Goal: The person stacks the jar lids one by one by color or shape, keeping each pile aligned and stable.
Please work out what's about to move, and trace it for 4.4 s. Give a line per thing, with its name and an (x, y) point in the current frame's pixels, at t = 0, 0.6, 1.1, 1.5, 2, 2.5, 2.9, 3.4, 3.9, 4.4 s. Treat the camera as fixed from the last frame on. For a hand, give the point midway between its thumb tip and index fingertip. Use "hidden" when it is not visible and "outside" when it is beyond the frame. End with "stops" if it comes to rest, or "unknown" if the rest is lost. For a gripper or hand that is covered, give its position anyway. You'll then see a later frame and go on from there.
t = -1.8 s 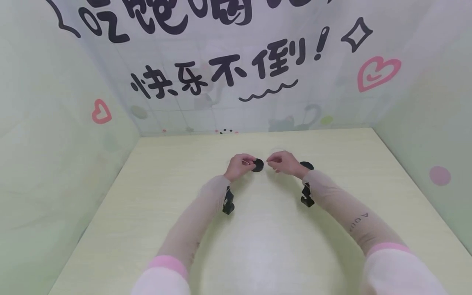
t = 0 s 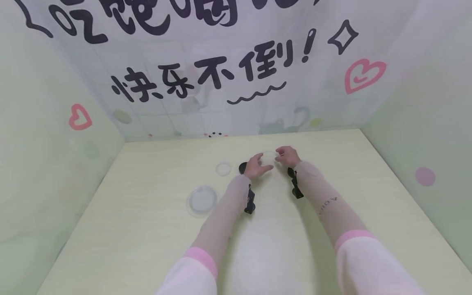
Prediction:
medium translucent plastic lid: (269, 158) (269, 161) (269, 165) (269, 169) (268, 175) stops
left hand: (268, 159) (268, 163) (264, 166) (262, 170) (261, 175) (260, 177) (260, 179) (260, 180) (261, 179) (260, 175)
right hand: (277, 155) (278, 158) (280, 161) (280, 164) (279, 169) (279, 173) (279, 176) (278, 176) (278, 176) (278, 171)

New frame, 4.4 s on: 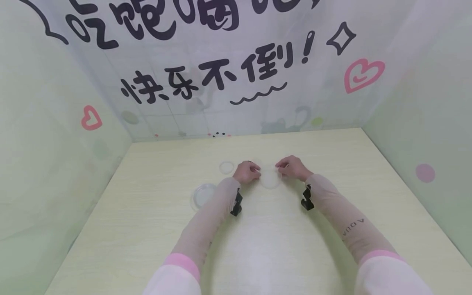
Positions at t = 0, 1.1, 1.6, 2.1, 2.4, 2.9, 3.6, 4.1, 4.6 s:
medium translucent plastic lid: (269, 175) (246, 166) (227, 170) (213, 179) (208, 186) (204, 194) stops
left hand: (262, 173) (236, 163) (218, 166) (205, 174) (200, 180) (194, 187) stops
right hand: (279, 169) (255, 161) (237, 164) (223, 171) (217, 177) (212, 183) stops

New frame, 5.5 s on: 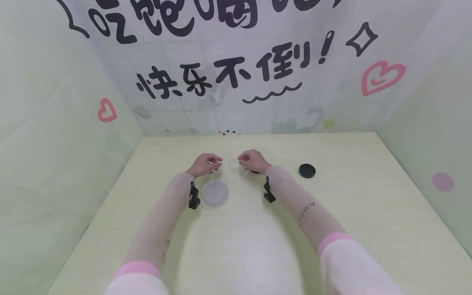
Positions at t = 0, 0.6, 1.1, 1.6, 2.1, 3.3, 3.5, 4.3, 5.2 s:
small translucent plastic lid: (235, 165) (235, 165) (235, 166) (230, 172) (229, 173) (223, 172) (220, 174) (213, 183) (214, 187)
left hand: (222, 163) (231, 162) (231, 165) (226, 169) (224, 172) (218, 168) (215, 171) (208, 179) (208, 184)
right hand: (239, 161) (240, 160) (239, 163) (237, 168) (235, 170) (229, 168) (226, 171) (219, 179) (218, 182)

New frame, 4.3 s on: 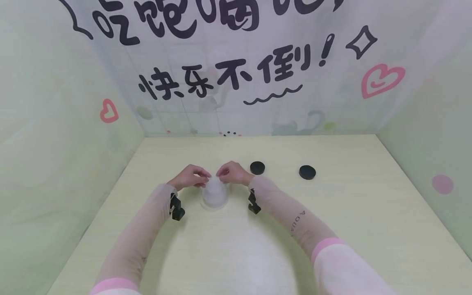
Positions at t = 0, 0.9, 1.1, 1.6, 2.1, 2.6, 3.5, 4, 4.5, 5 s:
left hand: (209, 179) (209, 184) (210, 185) (210, 185) (210, 186) (210, 186) (221, 175) (239, 171) (252, 166) (253, 165)
right hand: (219, 179) (219, 183) (219, 183) (219, 184) (219, 184) (219, 184) (233, 175) (253, 169) (267, 165) (268, 165)

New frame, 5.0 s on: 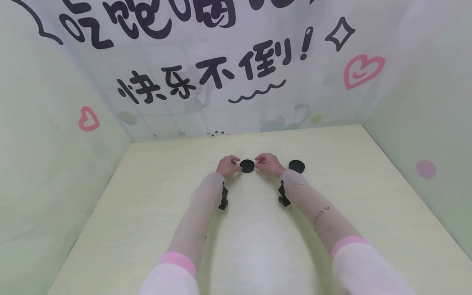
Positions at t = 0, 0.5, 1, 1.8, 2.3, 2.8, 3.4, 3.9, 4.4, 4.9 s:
black jar lid: (247, 166) (248, 166) (248, 166) (252, 162) (266, 159) (284, 160) (295, 162) stops
left hand: (242, 164) (243, 167) (244, 168) (247, 162) (261, 159) (278, 161) (290, 162) (292, 163) stops
right hand: (256, 163) (255, 165) (254, 165) (260, 159) (274, 155) (291, 156) (304, 158) stops

